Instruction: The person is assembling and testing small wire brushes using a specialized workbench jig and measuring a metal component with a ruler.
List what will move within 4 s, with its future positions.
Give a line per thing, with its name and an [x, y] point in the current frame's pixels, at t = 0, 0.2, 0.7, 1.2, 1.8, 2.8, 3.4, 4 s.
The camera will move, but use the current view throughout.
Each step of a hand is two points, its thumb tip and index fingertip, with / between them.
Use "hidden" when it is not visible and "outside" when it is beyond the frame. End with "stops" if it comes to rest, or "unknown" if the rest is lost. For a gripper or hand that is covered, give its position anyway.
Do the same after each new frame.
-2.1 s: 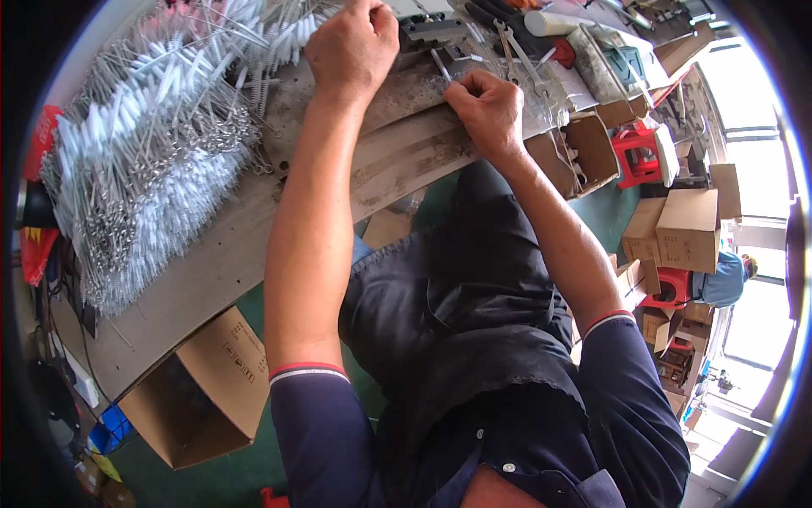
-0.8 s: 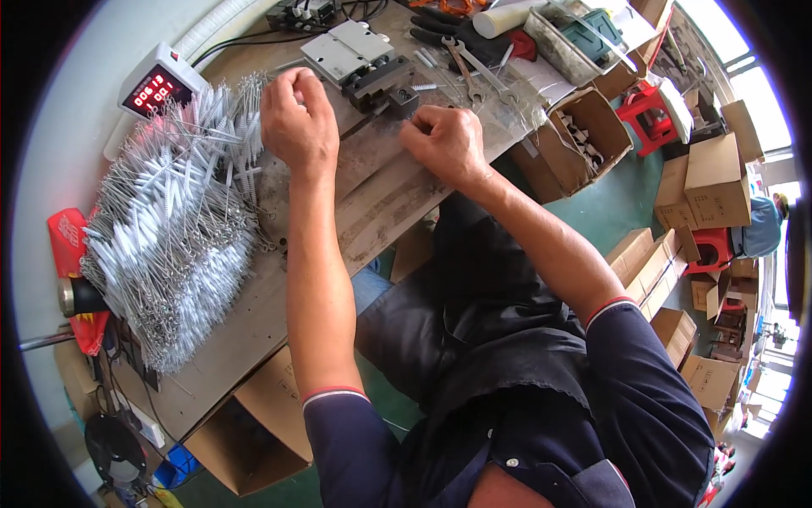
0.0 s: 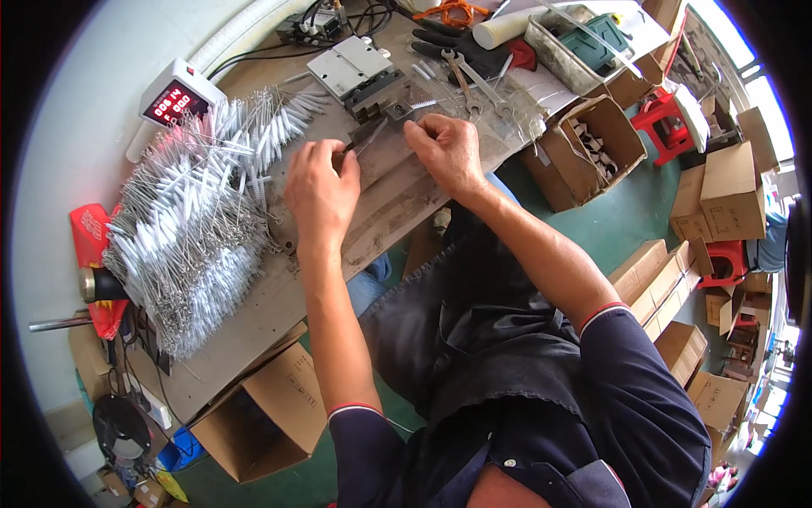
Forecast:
small wire brush with white bristles: [369, 140] [366, 139] [368, 147] [385, 148] [385, 163] [380, 158] stops
left hand: [347, 153]/[339, 148] [346, 158]/[342, 155] [351, 166]/[345, 162] [364, 166]/[360, 163] [368, 175]/[364, 168] [361, 175]/[356, 169] stops
right hand: [408, 127]/[417, 141] [406, 126]/[413, 141] [411, 133]/[421, 151] [407, 136]/[409, 134] [405, 151]/[409, 150] [402, 151]/[402, 133] [400, 147]/[399, 138] [400, 149]/[399, 143]

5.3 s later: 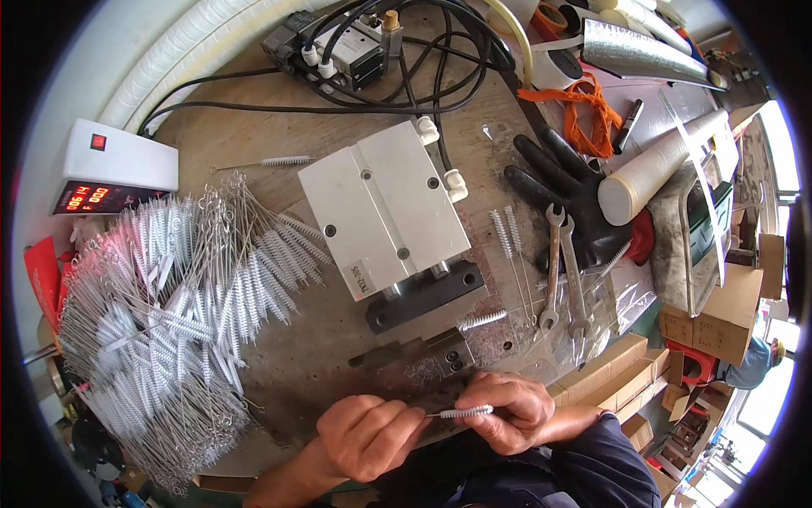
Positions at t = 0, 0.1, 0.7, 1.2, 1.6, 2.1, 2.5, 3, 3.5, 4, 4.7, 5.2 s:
small wire brush with white bristles: [445, 414] [446, 413] [432, 393] [423, 368] [426, 363] [423, 363] [424, 364] [420, 366] [405, 364] [396, 359] [380, 355] [402, 417]
steel ruler: [704, 184] [704, 184] [704, 184] [704, 184] [704, 184] [704, 184] [704, 184] [704, 184] [704, 184] [692, 174] [667, 265] [467, 404]
left hand: [420, 414]/[417, 413] [421, 415]/[418, 412] [412, 395]/[413, 402] [412, 375]/[411, 383] [415, 375]/[411, 381] [412, 372]/[410, 380] [417, 374]/[409, 376] [405, 371]/[408, 385] [398, 372]/[393, 378] [394, 369]/[388, 375] [380, 363]/[371, 365] [417, 424]/[372, 386]
right hand: [459, 418]/[465, 398] [458, 420]/[463, 400] [446, 395]/[446, 380] [443, 367]/[439, 353] [442, 361]/[436, 347] [441, 364]/[435, 350] [440, 365]/[433, 351] [440, 367]/[431, 351] [522, 346]/[519, 329] [701, 200]/[707, 196] [666, 294]/[664, 281] [472, 419]/[463, 391]

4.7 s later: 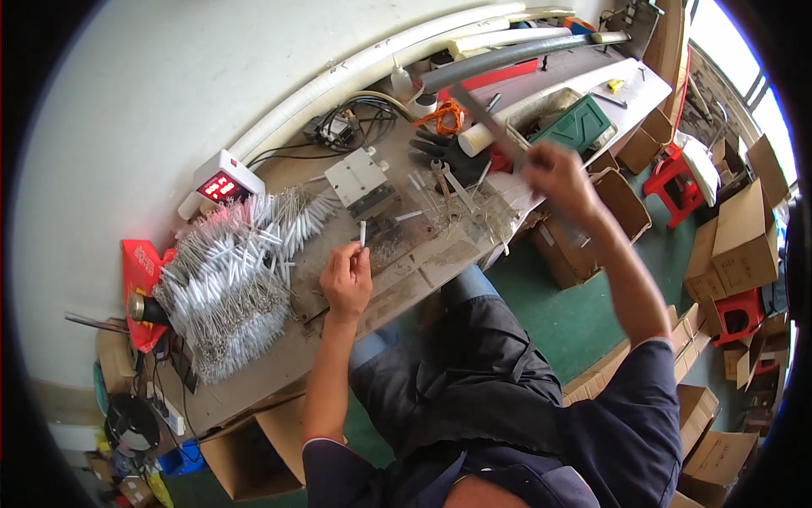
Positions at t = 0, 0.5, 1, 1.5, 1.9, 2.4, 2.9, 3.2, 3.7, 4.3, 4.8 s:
small wire brush with white bristles: [363, 241] [377, 278] [397, 290] [400, 295] [403, 296] [403, 296] [405, 298] [406, 297] stops
steel ruler: [518, 156] [435, 299] [439, 310] [442, 318] [445, 321] stops
left hand: [365, 249]/[359, 247] [385, 280]/[358, 256] [404, 288]/[373, 260] [401, 289]/[375, 268] [404, 291]/[376, 270] [402, 289]/[377, 269] [403, 289]/[379, 272] [404, 288]/[381, 272] [405, 289]/[381, 274] [411, 288]/[384, 276] [415, 288]/[386, 277]
right hand: [525, 170]/[525, 166] [441, 310]/[432, 292] [446, 324]/[439, 304] [441, 327]/[441, 309] [438, 328]/[442, 316] [441, 333]/[442, 318] [443, 334]/[443, 320] [443, 333]/[443, 321] [444, 334]/[445, 318] [446, 336]/[447, 319] [445, 327]/[445, 325]

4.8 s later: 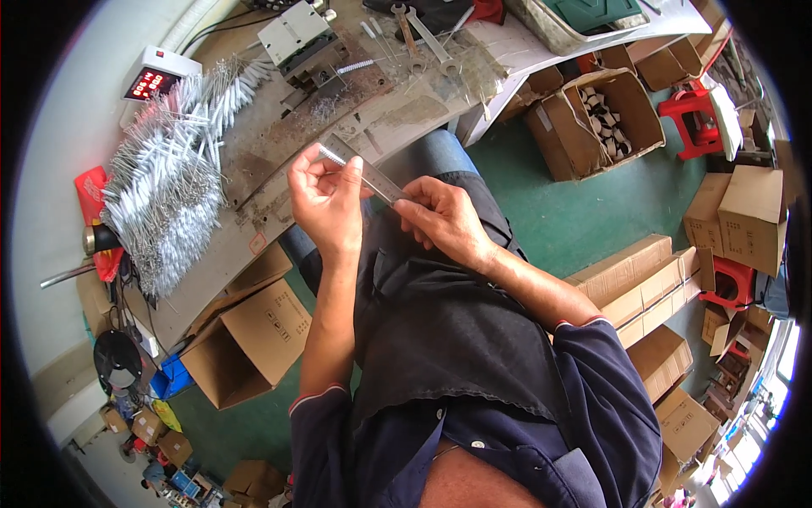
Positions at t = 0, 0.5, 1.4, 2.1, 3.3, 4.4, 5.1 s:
small wire brush with white bristles: [355, 174] [354, 179] [362, 196] [356, 191] [356, 190] [367, 191] [363, 188]
steel ruler: [406, 204] [408, 209] [413, 220] [417, 220] [417, 216] [424, 225] [422, 225]
left hand: [357, 159]/[322, 147] [333, 165]/[319, 150] [333, 183]/[318, 169] [328, 169]/[316, 160] [328, 168]/[313, 160] [340, 167]/[327, 159] [337, 166]/[323, 158]
right hand: [397, 209]/[400, 207] [401, 214]/[406, 211] [409, 228]/[414, 224] [431, 218]/[409, 217] [398, 218]/[404, 215] stops

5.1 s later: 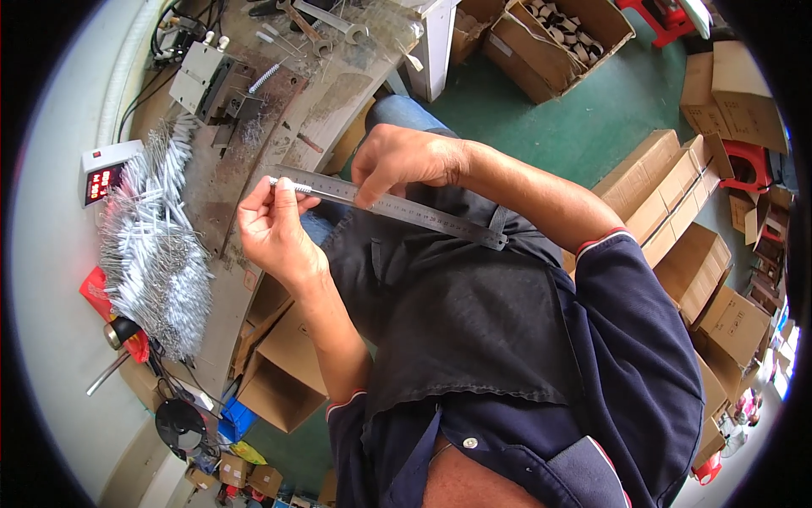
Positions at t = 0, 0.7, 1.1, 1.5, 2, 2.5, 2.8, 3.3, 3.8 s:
small wire brush with white bristles: [317, 192] [317, 188] [322, 188] [327, 195] [341, 206] [327, 195] [323, 197] [312, 202] [307, 204]
left hand: [284, 181]/[270, 179] [282, 179]/[267, 171] [305, 182]/[279, 164] [308, 189]/[281, 171] [320, 202]/[292, 185] [321, 190]/[321, 185] [316, 189]/[319, 193] [301, 192]/[307, 197] [297, 193]/[302, 198]
right hand: [363, 207]/[368, 203] [360, 203]/[369, 200] [371, 203]/[380, 197] [381, 209]/[389, 203] [394, 220]/[396, 212] [380, 210]/[386, 204] [370, 208]/[377, 205] [395, 214]/[366, 209] [390, 212]/[367, 202]

